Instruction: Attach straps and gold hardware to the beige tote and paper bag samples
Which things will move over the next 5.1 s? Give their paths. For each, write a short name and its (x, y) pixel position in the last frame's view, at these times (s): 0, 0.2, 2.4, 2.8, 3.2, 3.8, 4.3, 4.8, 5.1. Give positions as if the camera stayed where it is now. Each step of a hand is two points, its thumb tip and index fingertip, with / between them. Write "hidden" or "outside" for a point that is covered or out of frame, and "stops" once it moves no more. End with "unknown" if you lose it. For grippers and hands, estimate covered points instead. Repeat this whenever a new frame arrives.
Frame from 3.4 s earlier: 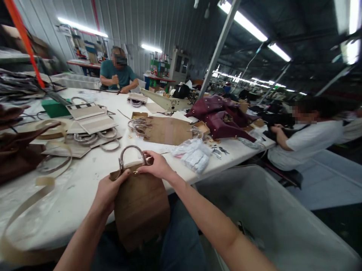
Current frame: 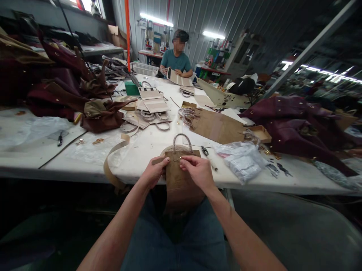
brown bag panel with handle and beige lining: (183, 181) (180, 183) hidden hidden (181, 188) (184, 188) stops
small gold hardware piece: (180, 159) (173, 155) hidden hidden hidden hidden hidden hidden hidden
small gold hardware piece: hidden hidden (293, 141) (248, 157) (186, 178) (202, 159) (196, 160) stops
right hand: (179, 160)/(179, 158) (173, 157)/(172, 156) (290, 143)/(290, 139) unknown

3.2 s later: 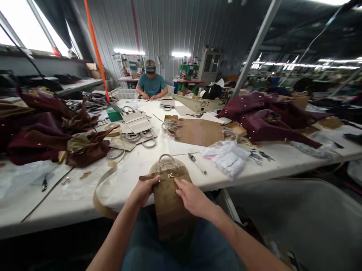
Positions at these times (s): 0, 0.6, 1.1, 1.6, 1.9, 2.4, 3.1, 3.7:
small gold hardware piece: (177, 190) (188, 167) (182, 170) (184, 171) (184, 172) hidden hidden hidden
left hand: (164, 177)/(163, 177) (164, 177)/(165, 175) (164, 175)/(165, 172) (164, 175)/(165, 173) (163, 176)/(165, 175) (162, 177)/(165, 177) (163, 179)/(164, 177) (162, 184)/(164, 180)
right hand: (180, 190)/(174, 179) (187, 165)/(185, 162) (181, 168)/(181, 171) (186, 171)/(184, 172) (186, 172)/(183, 175) (185, 172)/(183, 176) (184, 174)/(183, 170) (185, 177)/(183, 175)

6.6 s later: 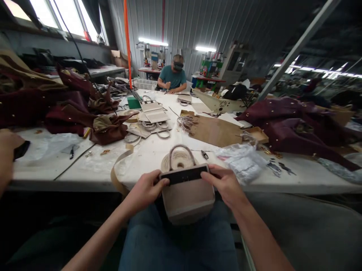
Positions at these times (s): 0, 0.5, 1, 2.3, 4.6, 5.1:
brown bag panel with handle and beige lining: (188, 194) (184, 182) (184, 185) (183, 182) (183, 170) (184, 167)
left hand: (169, 179)/(161, 186) (172, 163)/(166, 167) (171, 164)/(171, 165) (169, 162)/(167, 161) unknown
right hand: (201, 173)/(199, 171) (191, 161)/(193, 163) unknown

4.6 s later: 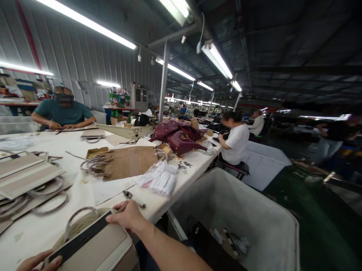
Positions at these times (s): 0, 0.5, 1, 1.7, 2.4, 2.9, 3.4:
brown bag panel with handle and beige lining: (96, 248) (97, 242) outside (97, 270) (99, 270) (103, 267) (103, 260)
right hand: (105, 222)/(113, 210) (105, 222)/(113, 210) (107, 219)/(121, 198) (105, 221)/(104, 215) (108, 220)/(103, 212) (106, 224)/(111, 212) (112, 219)/(112, 212)

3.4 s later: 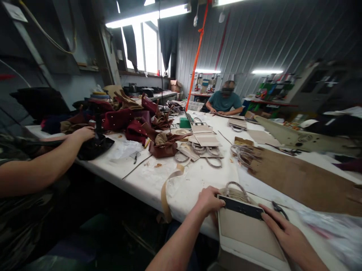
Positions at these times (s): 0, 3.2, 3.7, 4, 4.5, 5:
right hand: (265, 215)/(259, 206) outside outside outside (340, 256)/(330, 252) (261, 238)/(254, 237)

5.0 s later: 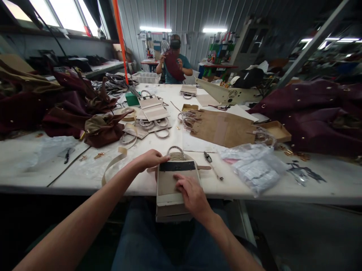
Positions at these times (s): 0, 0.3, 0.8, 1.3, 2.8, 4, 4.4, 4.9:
left hand: (173, 159)/(161, 166) (177, 158)/(162, 163) (181, 161)/(170, 167) (176, 169)/(178, 169) (173, 173)/(175, 171) unknown
right hand: (182, 186)/(177, 188) (182, 188)/(176, 188) (182, 190)/(175, 191) (182, 189)/(175, 191) (179, 166)/(175, 168) (185, 178)/(175, 172) stops

